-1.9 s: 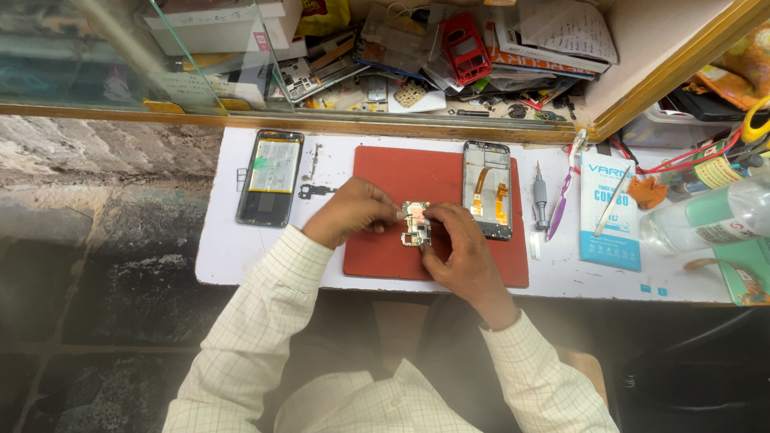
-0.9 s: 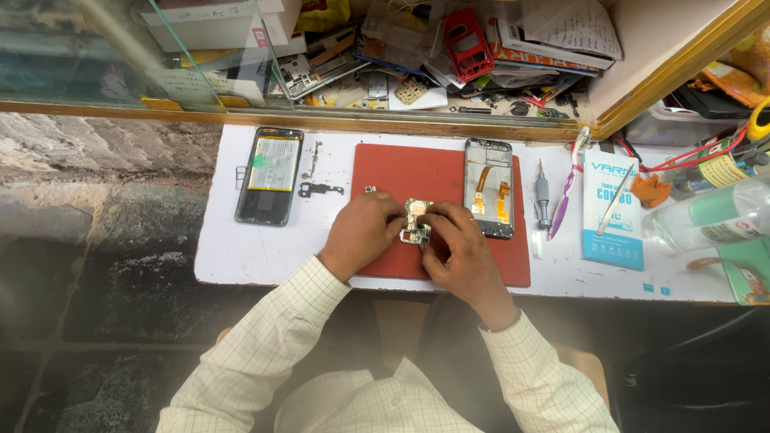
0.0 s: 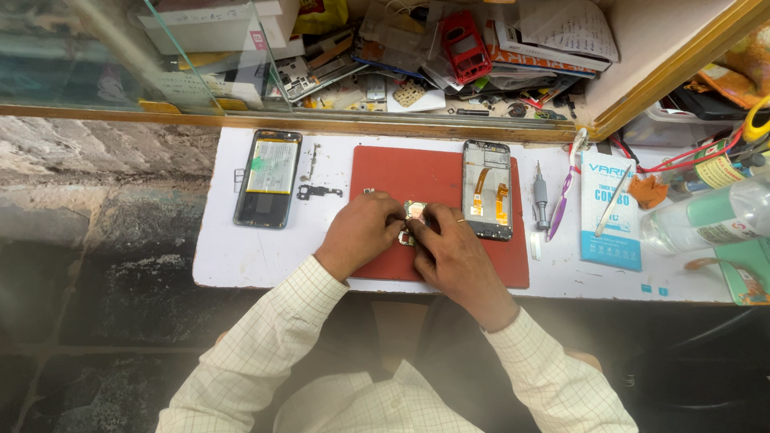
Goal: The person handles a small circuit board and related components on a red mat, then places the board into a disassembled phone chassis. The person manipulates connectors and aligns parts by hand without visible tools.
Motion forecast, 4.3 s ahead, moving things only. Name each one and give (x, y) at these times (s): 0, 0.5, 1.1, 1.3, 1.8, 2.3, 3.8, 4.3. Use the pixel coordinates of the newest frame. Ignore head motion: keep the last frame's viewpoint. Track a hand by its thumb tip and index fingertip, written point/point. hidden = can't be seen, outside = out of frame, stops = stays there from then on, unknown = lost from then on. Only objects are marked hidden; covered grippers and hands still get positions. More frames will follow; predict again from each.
small phone circuit board: (413, 223) (414, 222) (413, 222) (407, 227) (418, 218) (429, 223) stops
left hand: (400, 224)/(399, 220) (399, 223)/(399, 217) (418, 247)/(390, 210) (417, 242)/(388, 218) (416, 237)/(404, 218) (420, 209)/(424, 198) (425, 217)/(431, 200) (425, 221)/(424, 190)
right hand: (420, 252)/(410, 220) (421, 248)/(410, 218) (424, 224)/(409, 207) (414, 226)/(401, 216) (429, 211)/(429, 204) (448, 229)/(448, 223) (477, 226)/(467, 216) (459, 228)/(461, 216)

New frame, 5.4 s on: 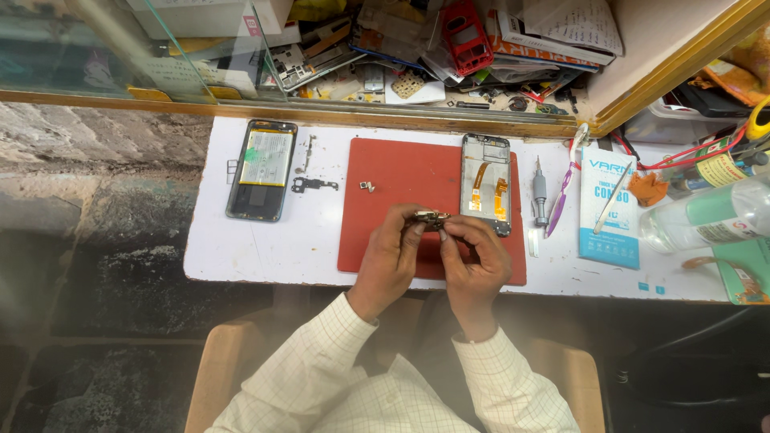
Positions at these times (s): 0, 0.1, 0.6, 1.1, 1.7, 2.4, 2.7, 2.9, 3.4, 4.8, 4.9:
left hand: (421, 224)/(425, 213) (421, 227)/(426, 214) (424, 234)/(429, 224) (422, 234)/(427, 227) (422, 233)/(428, 223) (435, 234)/(434, 230) (436, 230)/(434, 232) (435, 229)/(436, 231) (432, 227)/(436, 227) (420, 217)/(429, 224) (420, 217)/(429, 226)
right hand: (446, 235)/(447, 227) (448, 236)/(451, 230) (446, 244)/(452, 242) (446, 245)/(452, 245) (446, 240)/(453, 237) (448, 236)/(455, 229) (448, 235)/(453, 229) (447, 235)/(452, 228) (442, 231)/(445, 219) stops

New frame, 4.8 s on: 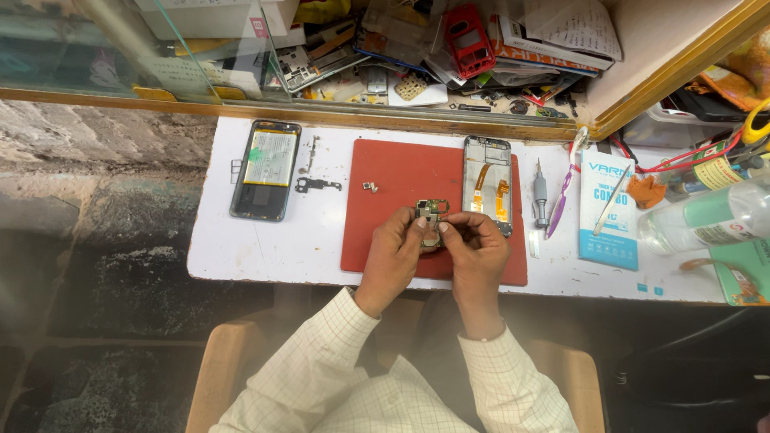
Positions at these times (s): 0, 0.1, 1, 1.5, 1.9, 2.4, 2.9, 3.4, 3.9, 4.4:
small phone circuit board: (430, 221) (429, 221) (430, 223) (428, 222) (428, 224) (422, 218) (419, 210) (419, 210) (415, 207) (423, 210)
left hand: (423, 217)/(431, 224) (422, 218)/(431, 226) (423, 220)/(432, 231) (434, 231)/(437, 227) (435, 233)/(436, 230) (428, 225)/(433, 219) (418, 208)/(429, 210) (424, 212)/(425, 220) (421, 208)/(425, 214) (422, 211)/(428, 209)
right hand: (443, 226)/(451, 220) (444, 225)/(450, 220) (443, 227)/(448, 222) (443, 233)/(450, 222) (445, 236)/(455, 217) (438, 227)/(447, 211) (440, 228)/(446, 214) (435, 232)/(446, 215) (432, 231)/(446, 214) (444, 218)/(444, 203)

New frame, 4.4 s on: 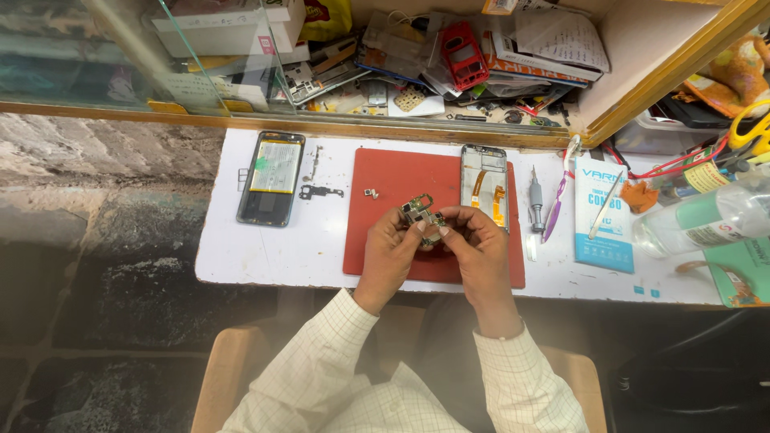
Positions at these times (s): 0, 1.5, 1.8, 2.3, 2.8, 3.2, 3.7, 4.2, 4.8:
small silver camera module: (372, 192) (372, 197) (379, 204) (393, 217) (407, 231) (405, 228) (405, 230) stops
left hand: (421, 221)/(427, 220) (369, 196)/(362, 196) (397, 220)/(392, 215) (402, 238)/(394, 214) (403, 228)/(407, 220) (404, 226)/(407, 221) (402, 231)/(404, 226) stops
right hand: (442, 228)/(442, 214) (434, 220)/(436, 207) (414, 224)/(414, 211) (440, 236)/(437, 231) (420, 232)/(417, 229) (413, 230)/(413, 224) (414, 232)/(420, 220) stops

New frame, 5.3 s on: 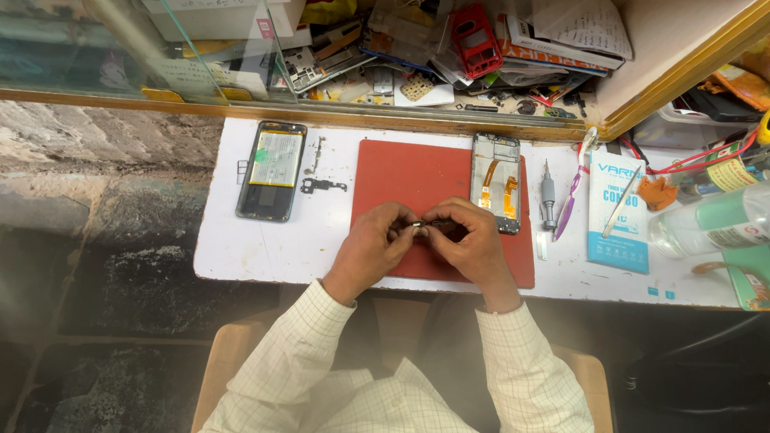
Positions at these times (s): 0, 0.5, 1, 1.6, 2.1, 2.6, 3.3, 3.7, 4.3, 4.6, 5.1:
right hand: (427, 229)/(426, 219) (426, 232)/(423, 224) (425, 232)/(424, 223) (426, 229)/(424, 222) (429, 232)/(425, 222) (425, 228)/(434, 219) (426, 227)/(436, 222) (425, 226)/(435, 223) (427, 228)/(434, 226) (426, 228)/(434, 226) (434, 222)/(449, 219)

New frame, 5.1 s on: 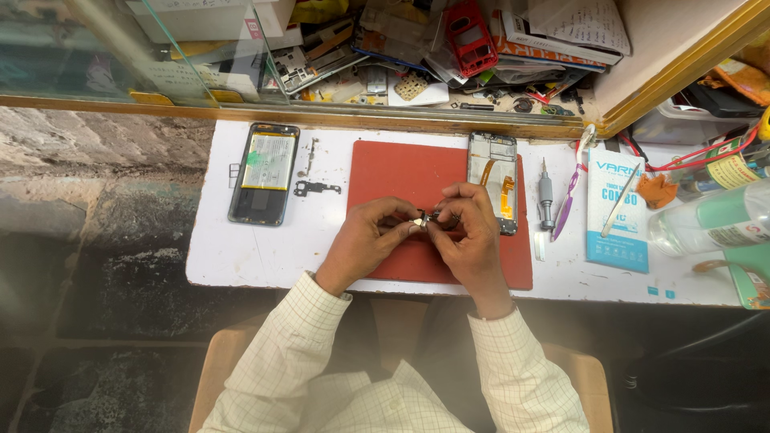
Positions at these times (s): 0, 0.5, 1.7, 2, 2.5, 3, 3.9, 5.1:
left hand: (415, 225)/(416, 216) (415, 225)/(417, 215) (417, 209)/(412, 207) (418, 203)/(412, 197) (420, 205)/(421, 188) (422, 206)/(420, 195) stops
right hand: (429, 223)/(443, 220) (430, 221)/(443, 216) (430, 217)/(439, 205) stops

